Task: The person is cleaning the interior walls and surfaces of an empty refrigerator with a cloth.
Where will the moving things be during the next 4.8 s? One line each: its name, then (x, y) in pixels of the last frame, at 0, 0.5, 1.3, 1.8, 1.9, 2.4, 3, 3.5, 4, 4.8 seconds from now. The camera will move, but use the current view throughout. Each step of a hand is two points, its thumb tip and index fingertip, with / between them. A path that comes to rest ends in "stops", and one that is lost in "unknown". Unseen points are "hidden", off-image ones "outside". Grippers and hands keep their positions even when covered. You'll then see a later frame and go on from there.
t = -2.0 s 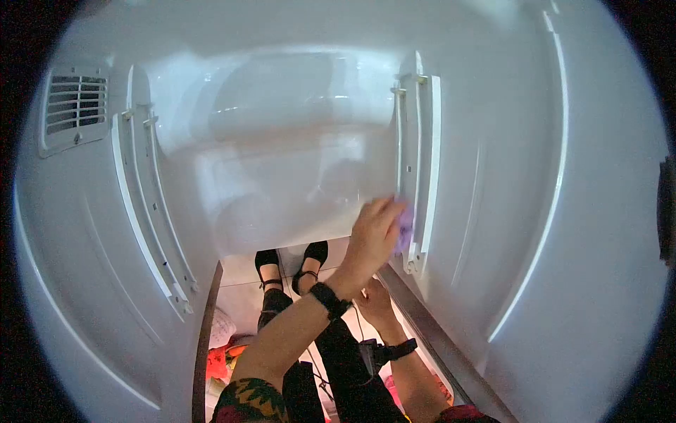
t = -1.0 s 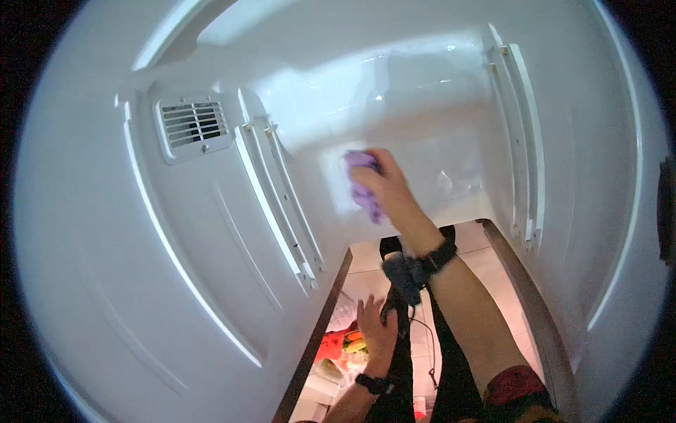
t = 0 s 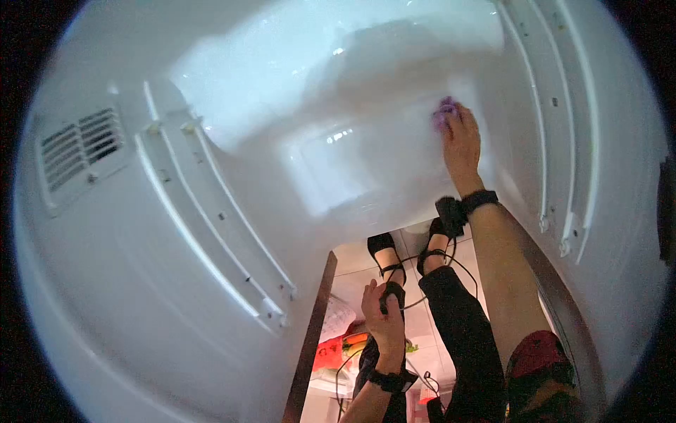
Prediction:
purple cleaning cloth: (446, 112) (392, 199) (435, 160) (473, 175) (451, 162) (397, 93) (414, 150) (351, 76) (208, 57) (175, 61)
left hand: (389, 297)/(377, 284) (393, 288)/(386, 279) (373, 277)/(369, 269) (389, 275)/(387, 268) (385, 275)/(383, 268) (362, 271)/(360, 264) (377, 264)/(374, 258) (389, 253)/(387, 248) (393, 246)/(391, 240) (374, 244)/(374, 240)
right hand: (437, 121)/(442, 106) (410, 208)/(400, 196) (444, 162)/(438, 147) (458, 174)/(469, 161) (432, 155)/(445, 140) (351, 120)/(368, 95) (442, 142)/(441, 126) (402, 54)/(399, 33) (219, 102)/(207, 82) (191, 90)/(165, 79)

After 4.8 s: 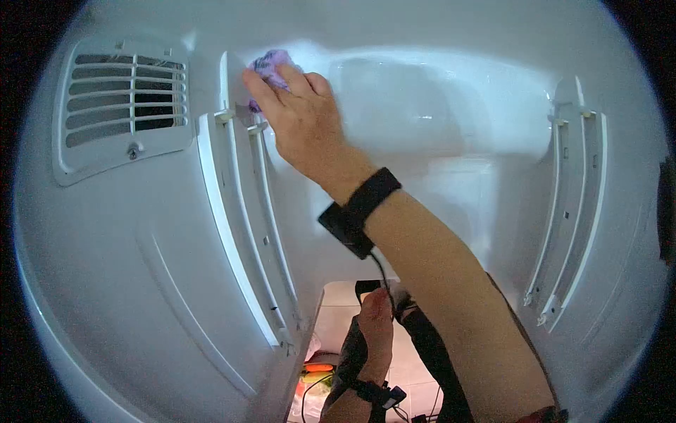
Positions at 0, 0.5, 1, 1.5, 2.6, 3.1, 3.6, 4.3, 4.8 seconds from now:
purple cleaning cloth: (270, 70) (339, 127) (324, 20) (325, 65) hidden hidden (262, 65) (543, 111) (379, 357)
left hand: (387, 293)/(386, 289) (388, 311)/(385, 306) (376, 314)/(372, 306) (366, 320)/(362, 308) (371, 343)/(371, 334) (375, 360)/(377, 353) (367, 334)/(367, 329) (382, 343)/(383, 335) (368, 397)/(361, 377)
right hand: (277, 109)/(254, 85) (330, 148)/(312, 121) (297, 92)/(289, 84) (314, 95)/(300, 81) unknown

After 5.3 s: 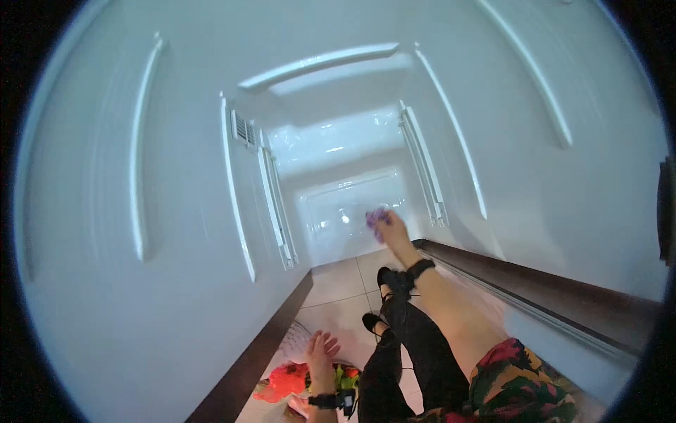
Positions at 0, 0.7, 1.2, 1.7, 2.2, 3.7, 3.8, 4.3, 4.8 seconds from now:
purple cleaning cloth: (376, 221) (335, 181) (389, 284) (357, 244) (392, 252) (351, 260) (352, 259) (369, 266) (397, 248)
left hand: (320, 336)/(319, 330) (327, 370)/(325, 369) (341, 355)/(341, 350) (358, 340)/(359, 337) (353, 343)/(354, 340) (327, 285)/(327, 280) stops
right hand: (374, 212)/(374, 215) (337, 177)/(341, 172) (388, 274)/(389, 273) (358, 250)/(357, 249) (382, 255)/(383, 250) (357, 268)/(351, 258) (349, 272)/(345, 260) (376, 272)/(376, 263) (383, 252)/(390, 244)

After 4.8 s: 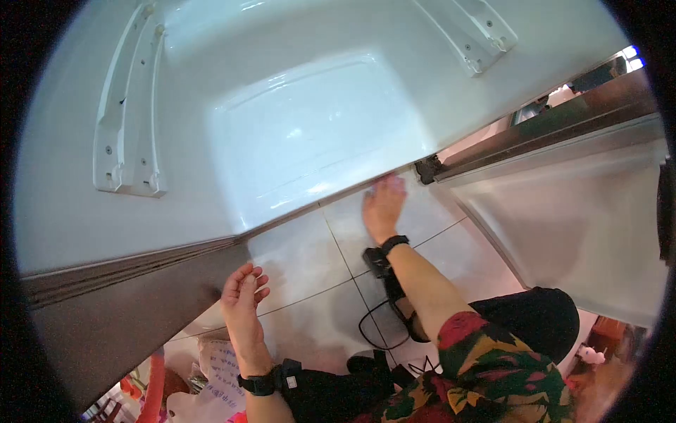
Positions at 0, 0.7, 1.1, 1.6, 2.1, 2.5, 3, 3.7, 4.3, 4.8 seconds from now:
purple cleaning cloth: (391, 184) (404, 180) (411, 184) (425, 189) (409, 179) (405, 186) (405, 179) (387, 200) (317, 157) (290, 42)
left hand: (251, 273)/(251, 263) (260, 267)/(261, 257) (262, 261)/(263, 252) (266, 262)/(267, 252) (269, 263)/(270, 254) (275, 259)/(276, 251) (277, 260)/(278, 251) (270, 266)/(271, 257) (260, 276)/(261, 265) (240, 297)/(242, 289)
right hand: (366, 196)/(376, 180) (395, 182)/(405, 172) (408, 188)/(414, 175) (419, 196)/(429, 185) (402, 183)/(413, 176) (403, 186)/(409, 179) (404, 181)/(414, 168) (379, 204)/(385, 210) (340, 156)/(331, 138) (300, 24)/(312, 25)

